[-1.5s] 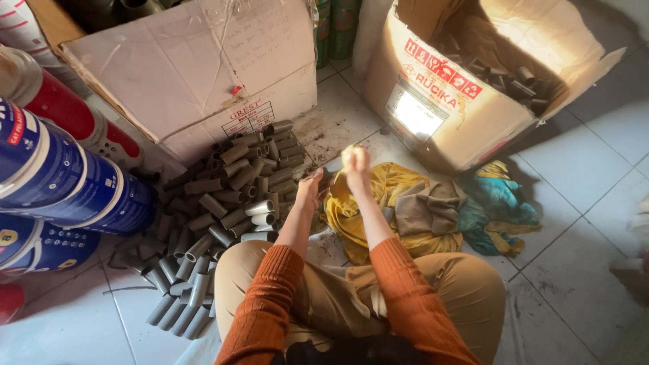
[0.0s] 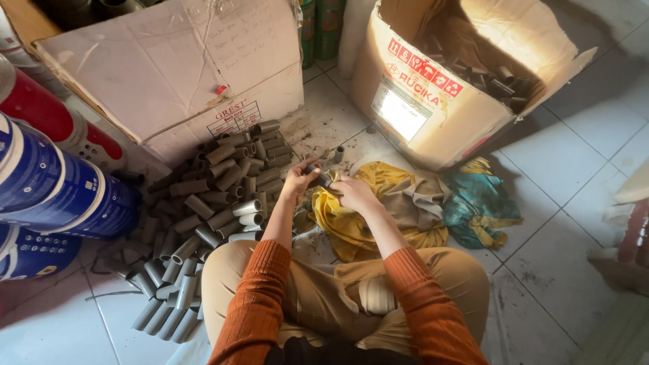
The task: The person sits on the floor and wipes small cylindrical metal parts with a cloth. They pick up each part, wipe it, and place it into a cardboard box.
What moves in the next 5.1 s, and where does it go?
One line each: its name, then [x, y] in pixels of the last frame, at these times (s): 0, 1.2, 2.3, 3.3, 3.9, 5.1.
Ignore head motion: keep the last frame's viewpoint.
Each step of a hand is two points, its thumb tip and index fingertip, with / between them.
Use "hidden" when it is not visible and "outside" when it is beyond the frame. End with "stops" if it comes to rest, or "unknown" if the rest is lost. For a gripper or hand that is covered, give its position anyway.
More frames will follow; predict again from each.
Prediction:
left hand: [323, 169]/[316, 157] [328, 171]/[324, 164] [312, 214]/[304, 207] [325, 177]/[315, 163] [338, 182]/[327, 177] [316, 168]/[313, 172]
right hand: [342, 202]/[330, 191] [331, 180]/[338, 173] [366, 173]/[373, 167] [354, 175]/[356, 176] [333, 173]/[336, 169] [330, 182]/[334, 177]

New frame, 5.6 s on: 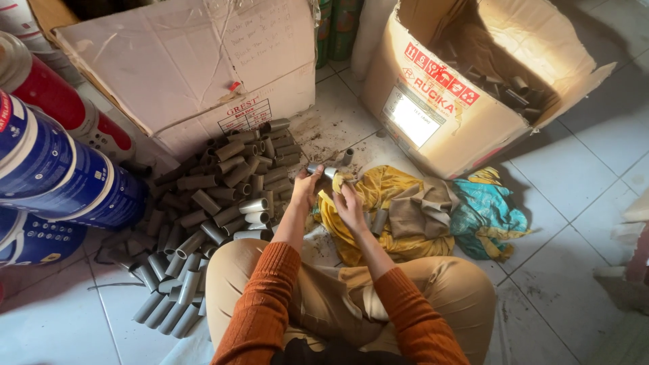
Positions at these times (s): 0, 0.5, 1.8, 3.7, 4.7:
short grey pipe piece: [321, 170] [324, 175] [348, 173] [326, 172] hidden
yellow and teal cloth: [404, 215] [406, 214] [415, 213] [494, 223] [494, 223]
beige rag: [422, 210] [422, 210] [422, 210] [430, 210] [401, 210]
left hand: [321, 165]/[316, 167] [328, 174]/[316, 170] [347, 183]/[336, 148] [333, 169]/[325, 168] [383, 206]/[381, 197]
right hand: [333, 193]/[332, 184] [339, 199]/[338, 194] [354, 184]/[356, 180] [469, 182]/[464, 185] [390, 190]/[394, 189]

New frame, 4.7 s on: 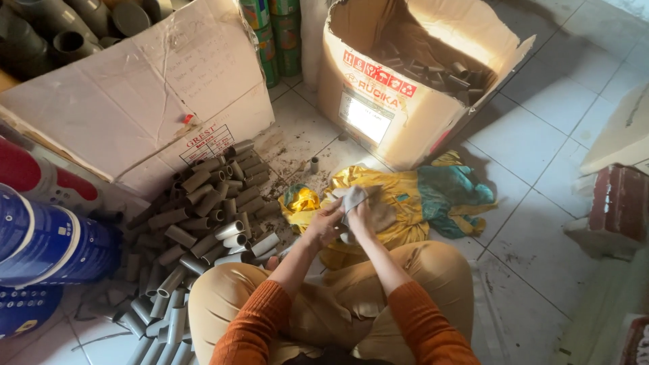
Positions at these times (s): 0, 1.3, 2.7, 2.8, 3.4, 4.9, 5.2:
short grey pipe piece: hidden [344, 191] [345, 200] [345, 198] [342, 206] [337, 190] [322, 191]
beige rag: [362, 206] [369, 203] [366, 207] [374, 207] [360, 211] [372, 200] [339, 210]
left hand: [345, 206]/[343, 198] [336, 198]/[331, 190] [348, 209]/[341, 193] [342, 202]/[333, 185] [353, 208]/[351, 202] [329, 190]/[319, 183] [310, 180]/[309, 174]
right hand: [350, 190]/[356, 188] [386, 175]/[379, 174] [370, 185]/[370, 180] [371, 187]/[377, 179] [368, 194]/[364, 198] [361, 185]/[361, 176] [339, 222]/[330, 216]

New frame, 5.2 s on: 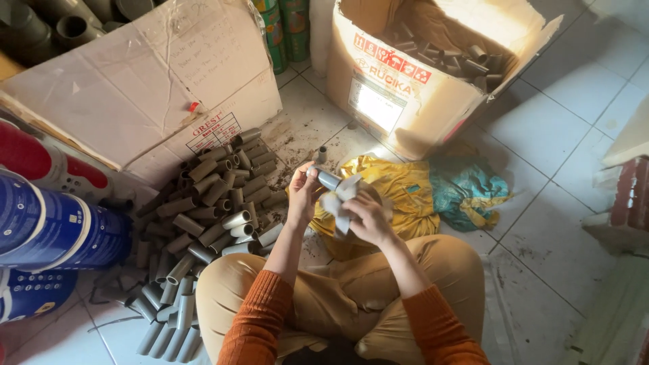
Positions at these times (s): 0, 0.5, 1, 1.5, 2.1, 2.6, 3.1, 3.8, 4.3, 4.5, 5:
short grey pipe piece: [329, 180] [329, 178] [330, 177] [334, 178] [329, 181] [331, 182] [343, 188] [350, 186] [343, 193] [367, 202] [358, 191]
beige rag: [346, 201] [346, 204] [341, 208] [354, 188] [353, 202] [341, 207] [352, 190] [401, 188] [357, 200] [363, 185] [372, 189]
left hand: [316, 169]/[315, 163] [330, 177]/[323, 160] [341, 182]/[335, 171] [339, 188]/[331, 168] [334, 179]/[323, 166] [333, 177]/[319, 176] [349, 191]/[350, 193] [340, 181]/[336, 178] [349, 195]/[345, 186] [367, 208]/[358, 192] [354, 199]/[351, 186]
right hand: [345, 213]/[337, 206] [341, 219]/[335, 215] [341, 215]/[340, 214] [356, 206]/[352, 205] [346, 218]/[341, 214] [350, 212]/[346, 211] [354, 188]/[356, 178] [378, 180]/[381, 171] [354, 199]/[356, 176] [370, 180]/[366, 181] [372, 174]/[374, 172]

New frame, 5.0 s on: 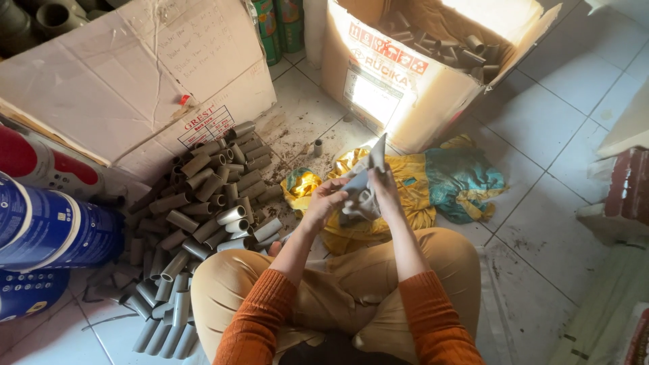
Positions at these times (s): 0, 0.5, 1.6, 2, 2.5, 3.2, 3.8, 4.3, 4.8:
short grey pipe piece: [355, 185] [357, 189] [355, 177] [469, 86] hidden hidden hidden hidden hidden
short grey pipe piece: [347, 213] [347, 213] [347, 213] [349, 214] [346, 210] hidden hidden hidden [347, 178]
beige rag: [369, 182] [366, 189] [397, 190] [397, 190] [397, 190] [345, 199] [352, 202] [341, 196] [358, 197]
left hand: [351, 193]/[348, 180] [357, 198]/[348, 181] [348, 189]/[340, 170] [353, 225]/[353, 205] [345, 228]/[346, 195] [359, 205]/[344, 175] [346, 193]/[347, 188] [344, 194]/[338, 184] [363, 207]/[346, 169]
right hand: [369, 167]/[371, 165] [362, 180]/[367, 178] [372, 172]/[371, 159] [465, 86]/[478, 76] [381, 170]/[375, 161] [353, 185]/[350, 167] [359, 174]/[355, 179] [345, 185]/[352, 174] [366, 170]/[359, 176]

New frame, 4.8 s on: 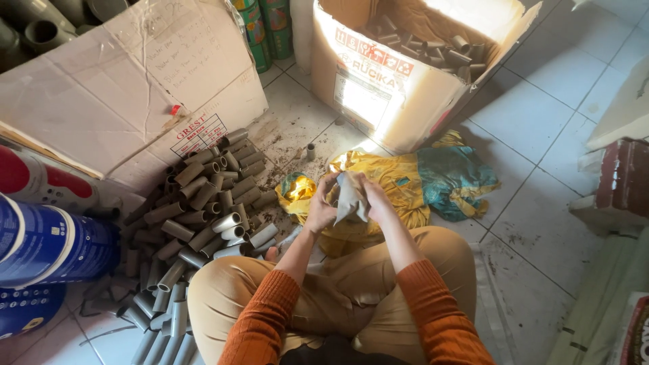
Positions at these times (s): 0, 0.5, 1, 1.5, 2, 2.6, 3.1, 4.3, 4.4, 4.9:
short grey pipe piece: [340, 180] [342, 184] [344, 187] [346, 191] [339, 172] [354, 190] [321, 187] [310, 181] [313, 185] [307, 179]
beige rag: [350, 199] [347, 203] [345, 198] [362, 189] [379, 171] [368, 186] [330, 187] [334, 193] stops
left hand: [357, 208]/[339, 172] [350, 211]/[341, 181] [348, 207]/[338, 183] [356, 201]/[343, 191] [332, 182]/[332, 177] [357, 205]/[346, 170] [325, 179]/[327, 183] [321, 177]/[312, 176] [321, 179]/[314, 178] [320, 178]/[307, 176]
right hand: [359, 171]/[353, 178] [352, 175]/[347, 173] [339, 188]/[344, 181] [372, 164]/[369, 166] [379, 164]/[385, 154] [385, 159]/[373, 159] [335, 197]/[331, 184] [340, 210]/[334, 203] [339, 209]/[336, 206] [342, 204]/[335, 199]

